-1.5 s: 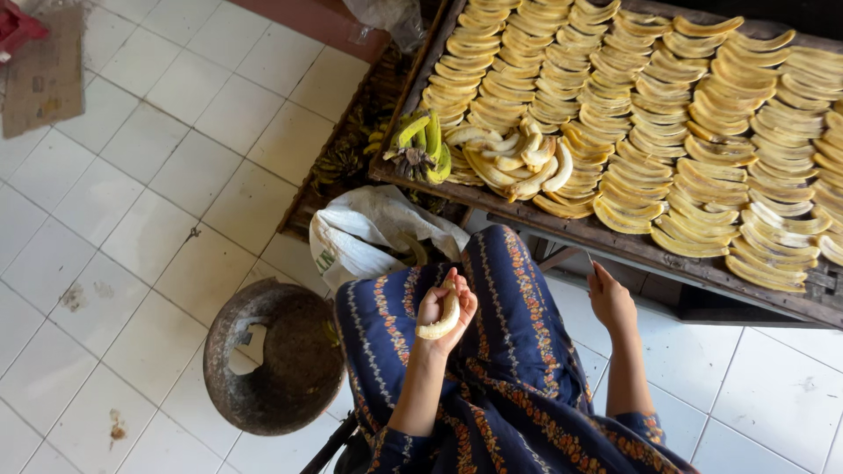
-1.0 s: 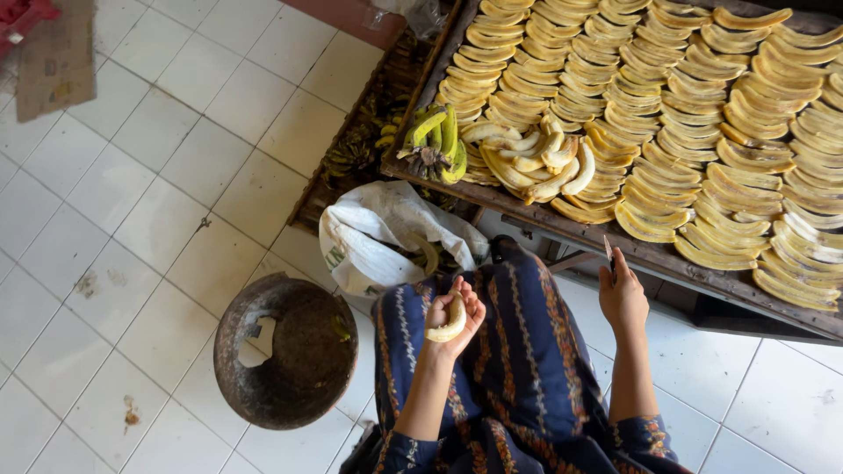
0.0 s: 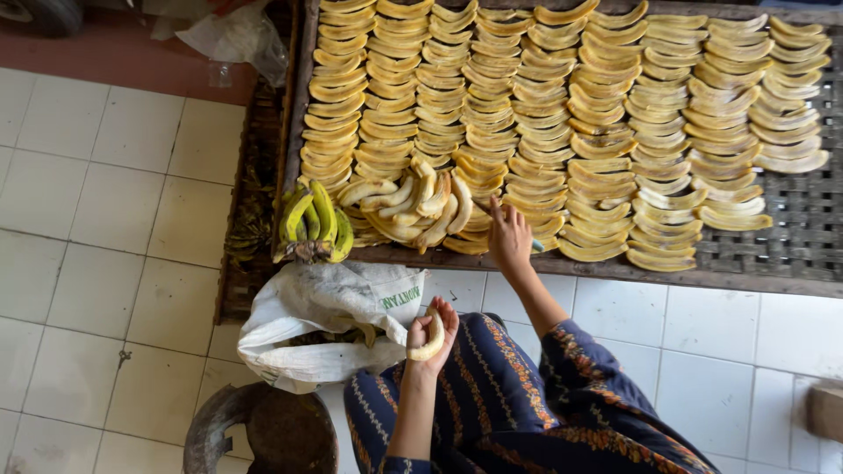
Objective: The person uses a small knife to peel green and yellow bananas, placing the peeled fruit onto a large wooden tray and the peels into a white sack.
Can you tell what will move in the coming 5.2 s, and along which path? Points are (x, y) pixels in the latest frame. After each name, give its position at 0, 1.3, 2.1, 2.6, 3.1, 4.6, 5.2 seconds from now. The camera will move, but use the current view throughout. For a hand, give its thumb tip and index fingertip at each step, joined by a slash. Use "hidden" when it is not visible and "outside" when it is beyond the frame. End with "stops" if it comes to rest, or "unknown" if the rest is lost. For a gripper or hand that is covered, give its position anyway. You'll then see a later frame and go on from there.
small knife with teal handle: (529, 241) (512, 199) stops
peeled sliced banana: (432, 338) (617, 246) (704, 227) hidden hidden hidden hidden
banana slice: hidden hidden hidden hidden hidden (681, 232) (702, 236)
banana slice: hidden hidden hidden hidden hidden (680, 226) (689, 247)
left hand: (431, 319)/(435, 301) (618, 208)/(629, 221) (682, 206)/(672, 197) (473, 197)/(458, 180) (436, 188)/(425, 178) (671, 229)/(665, 220) (674, 253)/(677, 242)
right hand: (493, 226)/(493, 198) (785, 175)/(771, 177) (722, 218)/(717, 222) (711, 244)/(758, 235) (681, 230)/(695, 227) (704, 232)/(713, 224) (691, 252)/(697, 238)

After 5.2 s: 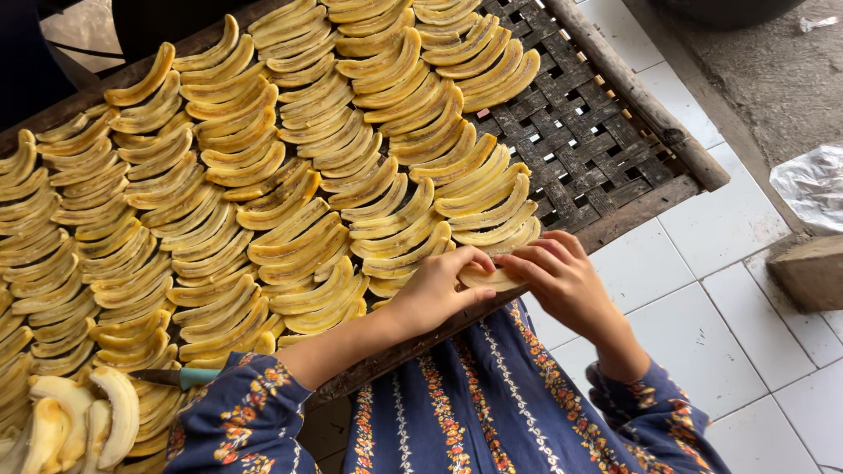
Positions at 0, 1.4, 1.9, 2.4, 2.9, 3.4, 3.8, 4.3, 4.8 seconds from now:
banana slice: (490, 275) hidden (520, 229) stops
banana slice: hidden hidden hidden (457, 179) (536, 62) (531, 58) (531, 58) hidden hidden
banana slice: hidden (25, 365) (307, 242) (394, 226) (410, 230) (425, 221) (509, 100) (532, 92) (531, 84)
left hand: (488, 292)/(485, 270) (80, 357)/(57, 354) (354, 242)/(347, 219) (408, 230)/(404, 207) (418, 261)/(402, 235) (447, 242)/(437, 217) (339, 276)/(322, 241) (154, 390)/(105, 363) (165, 347)/(130, 328)
right hand: (515, 275)/(497, 253) (445, 268)/(424, 246) (371, 254)/(340, 208) (464, 172)/(465, 174) (550, 59)/(545, 63) (466, 225)/(434, 188) (532, 103)/(514, 90) (554, 106)/(537, 88) (482, 151)/(474, 130)

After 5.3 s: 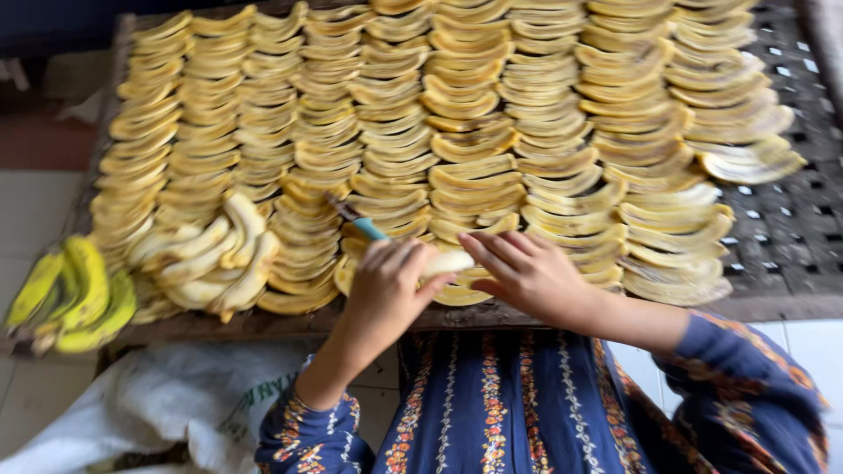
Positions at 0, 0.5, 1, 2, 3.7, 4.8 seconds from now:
banana slice: hidden hidden (658, 200) (777, 179) stops
banana slice: (445, 261) (542, 263) (523, 237) (553, 258) hidden hidden
banana slice: hidden hidden hidden hidden (255, 201) (254, 229)
left hand: (448, 277)/(426, 258) (547, 282)/(536, 254) (529, 248)/(537, 244) (572, 266)/(566, 234) (264, 205)/(243, 198) (277, 211)/(258, 212)
right hand: (485, 284)/(468, 238) (542, 288)/(540, 265) (659, 210)/(650, 206) (598, 298)/(599, 249) (677, 228)/(683, 208) (635, 241)/(628, 213)

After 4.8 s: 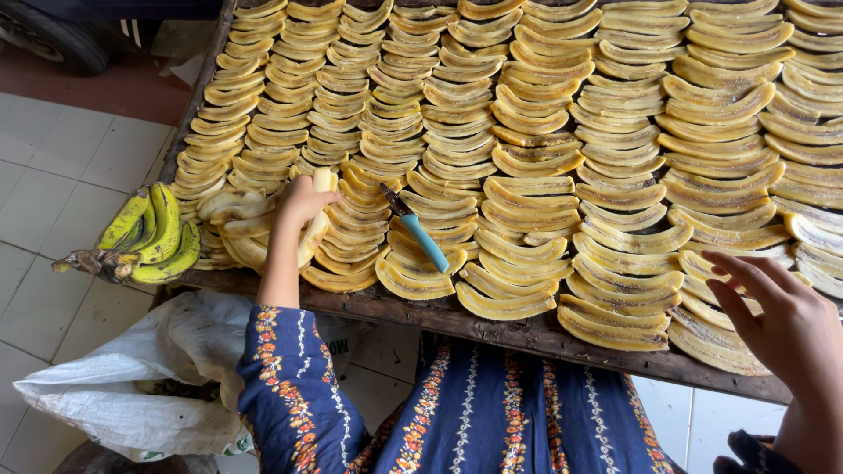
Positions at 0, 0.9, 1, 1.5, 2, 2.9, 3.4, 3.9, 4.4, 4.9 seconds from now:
banana slice: hidden (694, 269) (792, 282) outside outside stops
banana slice: (319, 211) (653, 266) (643, 278) (627, 288) (685, 320) outside outside outside stops
banana slice: hidden hidden hidden hidden hidden hidden (332, 238) (322, 223) (743, 252) (785, 309)
left hand: (341, 197)/(325, 195) (642, 235)/(658, 233) (628, 241)/(640, 246) (619, 243)/(636, 251) (642, 291)/(661, 289) (324, 263)/(305, 245) (332, 266)/(314, 233) (340, 236)/(325, 220) (647, 265)/(644, 246) (666, 265)/(668, 263)
right hand: (709, 287)/(705, 255) (684, 260)/(674, 261) (799, 279)/(798, 273) outside (653, 350)/(676, 292) outside unknown

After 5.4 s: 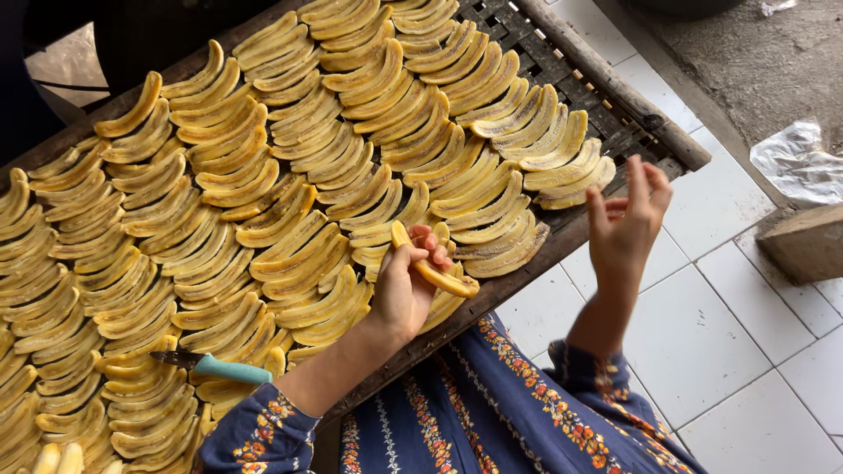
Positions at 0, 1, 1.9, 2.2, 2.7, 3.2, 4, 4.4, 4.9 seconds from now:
banana slice: (431, 267) (535, 238) (591, 137) (582, 149) stops
banana slice: hidden hidden hidden hidden outside (377, 298) (665, 119) (633, 104) (624, 112)
left hand: (425, 250)/(425, 231) (496, 291)/(494, 249) (96, 460)/(53, 470) (78, 448)/(48, 444) (27, 456)/(9, 441) (396, 297)/(389, 260) unknown
right hand: (581, 193)/(617, 160) (567, 215)/(545, 199) (630, 115)/(616, 98) (576, 122)/(567, 106) unknown

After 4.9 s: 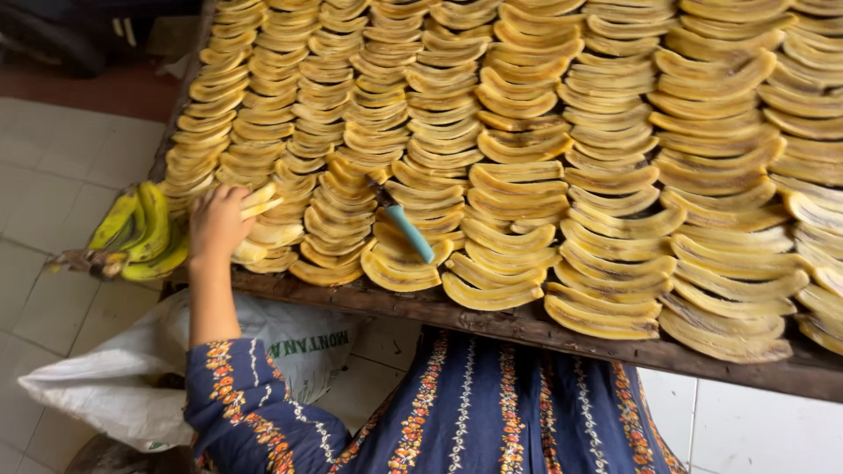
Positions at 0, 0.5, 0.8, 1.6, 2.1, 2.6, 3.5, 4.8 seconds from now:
handful of banana slices: (257, 201) (324, 156) (520, 217) (592, 214) (494, 266) (543, 281) (680, 291) (593, 267)
banana slice: hidden hidden hidden hidden (523, 287) (568, 295) (724, 321) outside
left hand: (252, 219)/(244, 193) (324, 150)/(332, 137) (518, 219)/(532, 207) (601, 242)/(610, 230) (494, 261)/(506, 245) (544, 272)/(556, 260) (695, 253)/(695, 256) (616, 232)/(624, 247)

